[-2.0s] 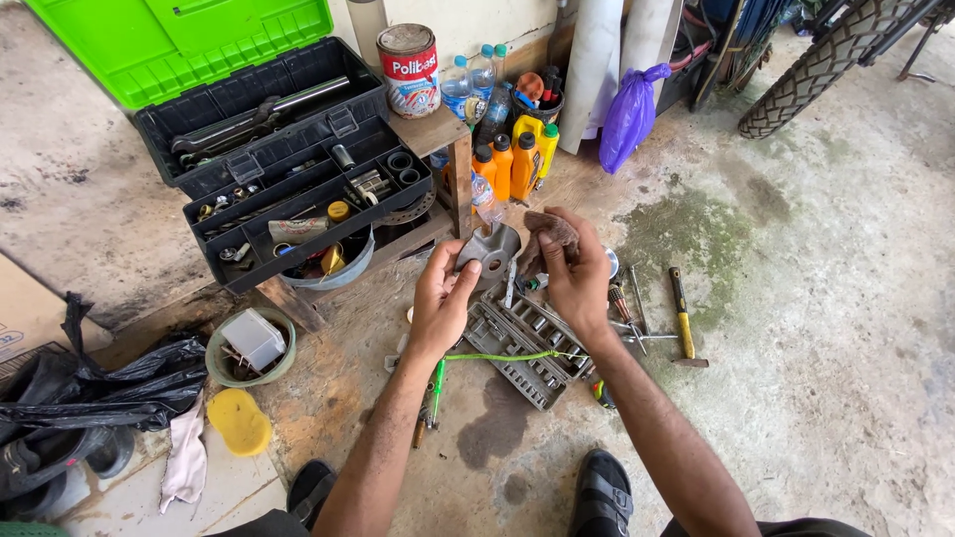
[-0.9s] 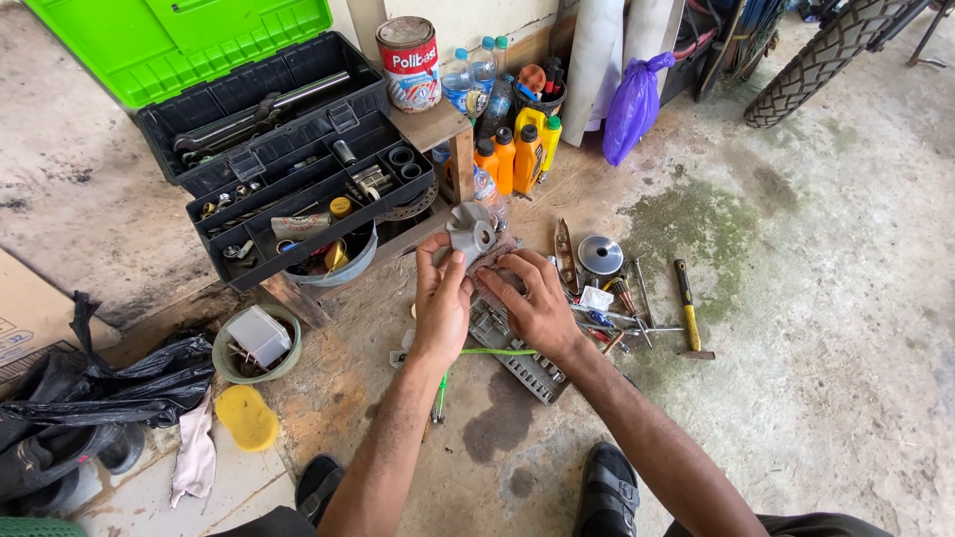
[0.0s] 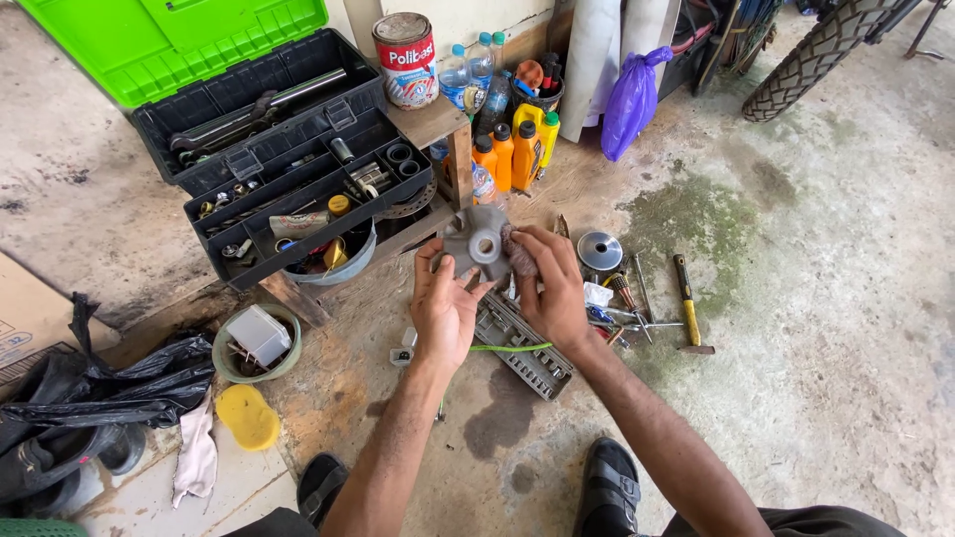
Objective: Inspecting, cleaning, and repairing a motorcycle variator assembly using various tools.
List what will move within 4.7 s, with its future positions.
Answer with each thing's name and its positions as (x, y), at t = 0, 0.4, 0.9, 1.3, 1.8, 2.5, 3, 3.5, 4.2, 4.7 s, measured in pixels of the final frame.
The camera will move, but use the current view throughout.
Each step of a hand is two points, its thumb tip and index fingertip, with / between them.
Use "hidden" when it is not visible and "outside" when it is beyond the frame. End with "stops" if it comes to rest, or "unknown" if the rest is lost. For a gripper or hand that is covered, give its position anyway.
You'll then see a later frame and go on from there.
grey metal variator ramp plate: (482, 245) (488, 254) (478, 259) (496, 275) (499, 268) (456, 266) (448, 285) (441, 290) (455, 286) (468, 306)
dirty brownish rag: (519, 255) (525, 266) (504, 266) (524, 263) (526, 250) (510, 261) (443, 303) (437, 316) (450, 309) (495, 283)
left hand: (445, 257)/(446, 242) (451, 253)/(457, 238) (469, 268)/(474, 253) (483, 273)/(489, 256) (488, 275)/(488, 257) (415, 268)/(419, 253) (414, 265)/(449, 254) (400, 262)/(453, 258) (420, 266)/(472, 250) (443, 265)/(489, 253)
right hand: (522, 262)/(518, 233) (537, 274)/(524, 243) (516, 276)/(503, 236) (545, 273)/(513, 242) (520, 267)/(535, 223) (511, 269)/(500, 254) (450, 334)/(441, 302) (468, 334)/(433, 310) (473, 321)/(446, 290) (509, 293)/(482, 263)

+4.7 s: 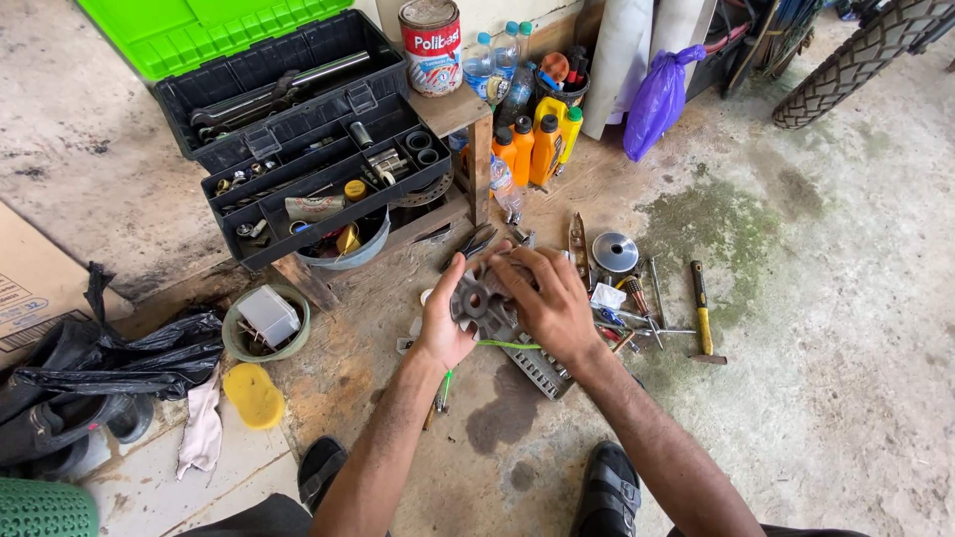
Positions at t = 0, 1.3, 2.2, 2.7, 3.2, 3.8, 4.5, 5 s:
grey metal variator ramp plate: (477, 300) (459, 278) (473, 286) (498, 293) (508, 283) (478, 300) (490, 301) (504, 288)
dirty brownish rag: (507, 279) (478, 289) (474, 315) (504, 298) (531, 281) (545, 300) (529, 304) hidden
left hand: (455, 256)/(503, 247) (429, 257)/(454, 213) (451, 266)/(480, 233) (500, 283)/(510, 250) (497, 285)/(511, 272) (490, 276)/(482, 293) (503, 278)/(493, 300) (515, 261)/(501, 283)
right hand: (521, 290)/(495, 257) (497, 309)/(474, 287) (493, 333)/(466, 311) (525, 294)/(505, 270) (545, 290)/(534, 265) (548, 296)/(548, 285) (535, 306)/(533, 293) (512, 298)/(510, 281)

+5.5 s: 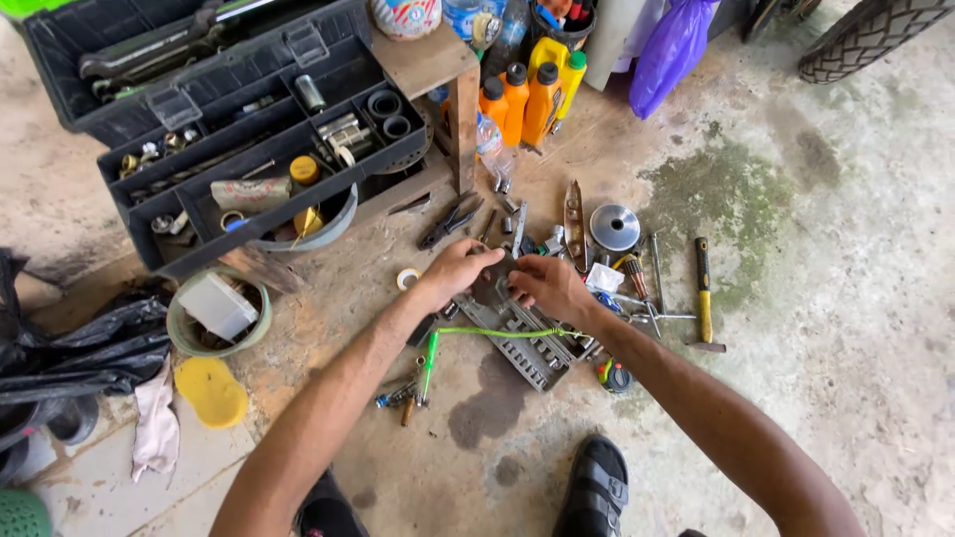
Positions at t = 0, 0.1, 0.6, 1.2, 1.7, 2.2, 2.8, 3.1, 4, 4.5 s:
grey metal variator ramp plate: (491, 277) (483, 284) (419, 312) (379, 313) (388, 308) (389, 301) (414, 271) (429, 264) (493, 280) (492, 294)
small black slider piece: hidden hidden hidden hidden (421, 299) (418, 291) (450, 257) (476, 247) (540, 274) (536, 291)
left hand: (500, 252)/(492, 258) (491, 266)/(486, 262) (416, 302)/(417, 288) (375, 307)/(372, 300) (387, 301)/(382, 295) (385, 295)/(382, 290) (403, 266)/(400, 256) (412, 258)/(410, 249) (480, 277)/(471, 251) (480, 293)/(472, 265)
right hand: (514, 277)/(509, 278) (509, 284)/(505, 283) (447, 305)/(446, 300) (422, 301)/(418, 297) (424, 305)/(418, 296) (417, 293)/(418, 288) (452, 249)/(451, 248) (486, 249)/(484, 237) (555, 282)/(553, 261) (548, 300)/(548, 279)

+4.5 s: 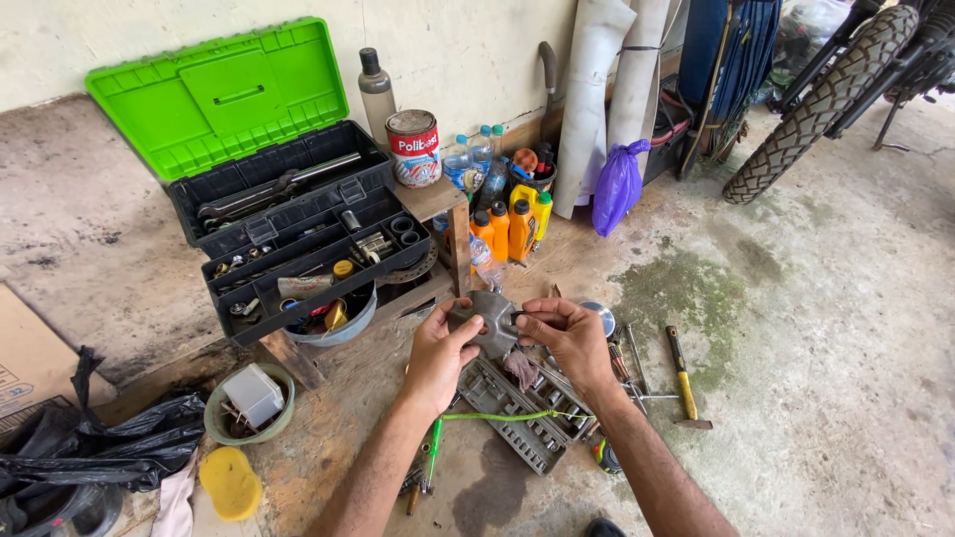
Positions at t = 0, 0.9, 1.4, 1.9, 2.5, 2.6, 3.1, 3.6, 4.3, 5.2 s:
grey metal variator ramp plate: (486, 324) (480, 327) (482, 331) (464, 319) (409, 348) (397, 351) (374, 366) (382, 376) (388, 374) (418, 328)
small black slider piece: (516, 318) (509, 330) (507, 346) hidden hidden hidden hidden hidden hidden hidden
small black slider piece: hidden hidden hidden hidden hidden hidden hidden (415, 395) hidden (447, 317)
left hand: (478, 321)/(471, 306) (472, 327)/(472, 298) (473, 336)/(461, 299) (457, 331)/(462, 322) (408, 355)/(407, 346) (399, 358)/(397, 349) (377, 367)/(372, 367) (384, 375)/(380, 378) (390, 373)/(386, 375) (421, 330)/(420, 325)
right hand: (524, 321)/(524, 310) (523, 322)/(509, 308) (514, 331)/(501, 329) (499, 329)/(491, 326) (440, 356)/(435, 347) (435, 359)/(430, 350) (420, 383)/(416, 375) (419, 398)/(416, 390) (426, 401)/(426, 395) (448, 324)/(449, 314)

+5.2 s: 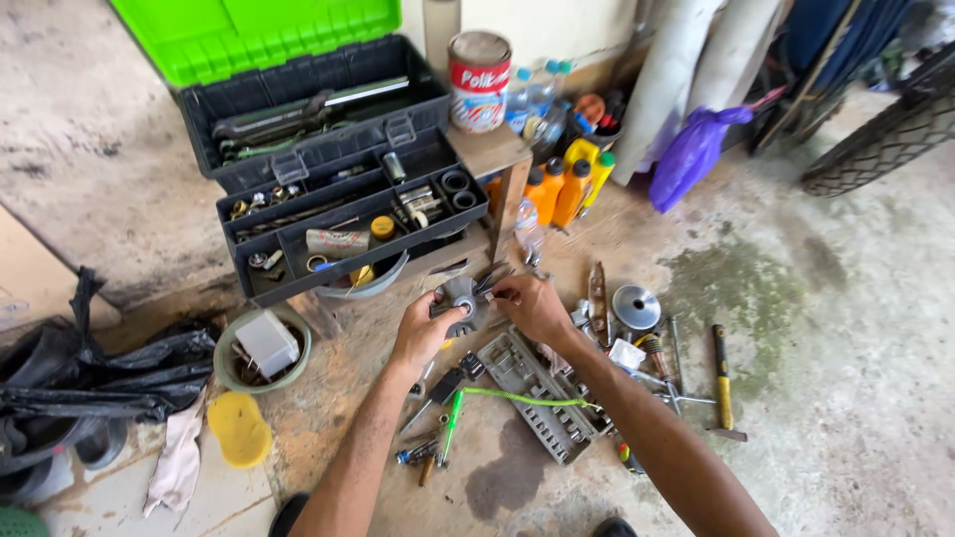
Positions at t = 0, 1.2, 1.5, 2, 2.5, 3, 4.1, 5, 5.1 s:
grey metal variator ramp plate: (460, 306) (603, 329) (606, 331) (600, 331) (596, 330) (586, 330) (590, 291) (555, 295) (541, 307)
small black slider piece: (494, 295) (666, 290) (656, 297) (642, 304) (627, 311) (627, 317) (630, 302) hidden hidden
left hand: (464, 310)/(461, 302) (594, 340)/(594, 319) (596, 349)/(597, 321) (593, 347)/(594, 322) (588, 343)/(590, 319) (580, 347)/(582, 312) (560, 315)/(563, 308) (545, 315)/(543, 291) (532, 328)/(530, 300)
right hand: (494, 304)/(496, 292) (687, 298)/(676, 276) (677, 306)/(669, 282) (657, 313)/(651, 290) (636, 319)/(631, 296) (642, 307)/(616, 298) (651, 307)/(620, 298) (563, 324)/(563, 313) (549, 333)/(545, 318)

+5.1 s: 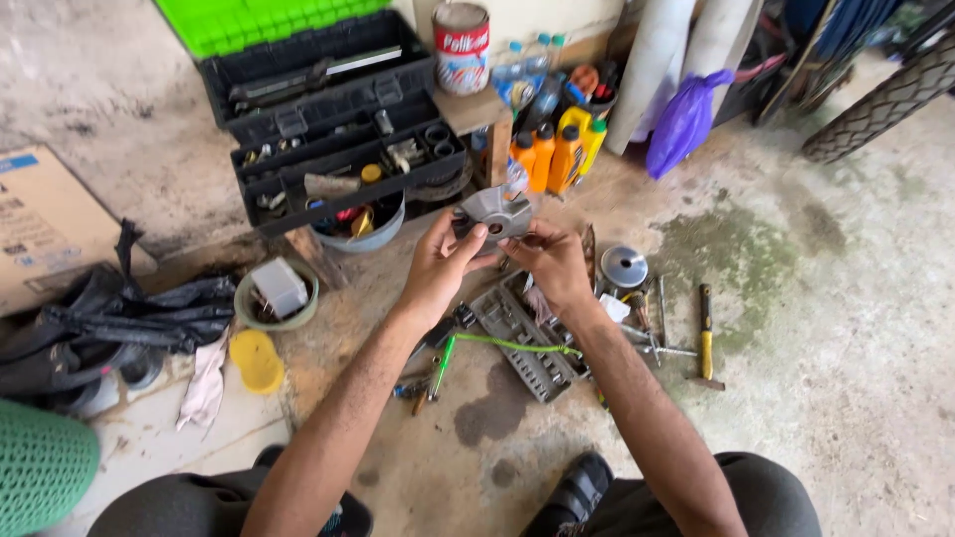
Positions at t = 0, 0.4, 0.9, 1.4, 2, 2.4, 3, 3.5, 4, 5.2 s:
grey metal variator ramp plate: (494, 219) (457, 248) (455, 261) (439, 262) (421, 279) (418, 285) (417, 288) (416, 290) (418, 288) (494, 224)
small black slider piece: hidden hidden hidden hidden hidden hidden hidden (449, 301) (448, 294) (535, 208)
small black box: (464, 316) (464, 316) (464, 316) (464, 316) (464, 316) (456, 297) (453, 278) (457, 273) (457, 273) hidden
left hand: (480, 230)/(484, 212) (442, 252)/(449, 242) (443, 262)/(447, 254) (432, 263)/(435, 254) (415, 278)/(417, 278) (412, 284)/(413, 285) (410, 287)/(412, 287) (408, 289)/(412, 291) (413, 287)/(415, 288) (482, 222)/(488, 218)
right hand: (503, 245)/(501, 232) (468, 276)/(467, 267) (472, 286)/(470, 277) (490, 281)/(487, 275) (469, 305)/(450, 290) (464, 294)/(446, 281) (453, 307)/(435, 278) (449, 312)/(453, 295) (446, 298)/(447, 288) (538, 212)/(539, 203)

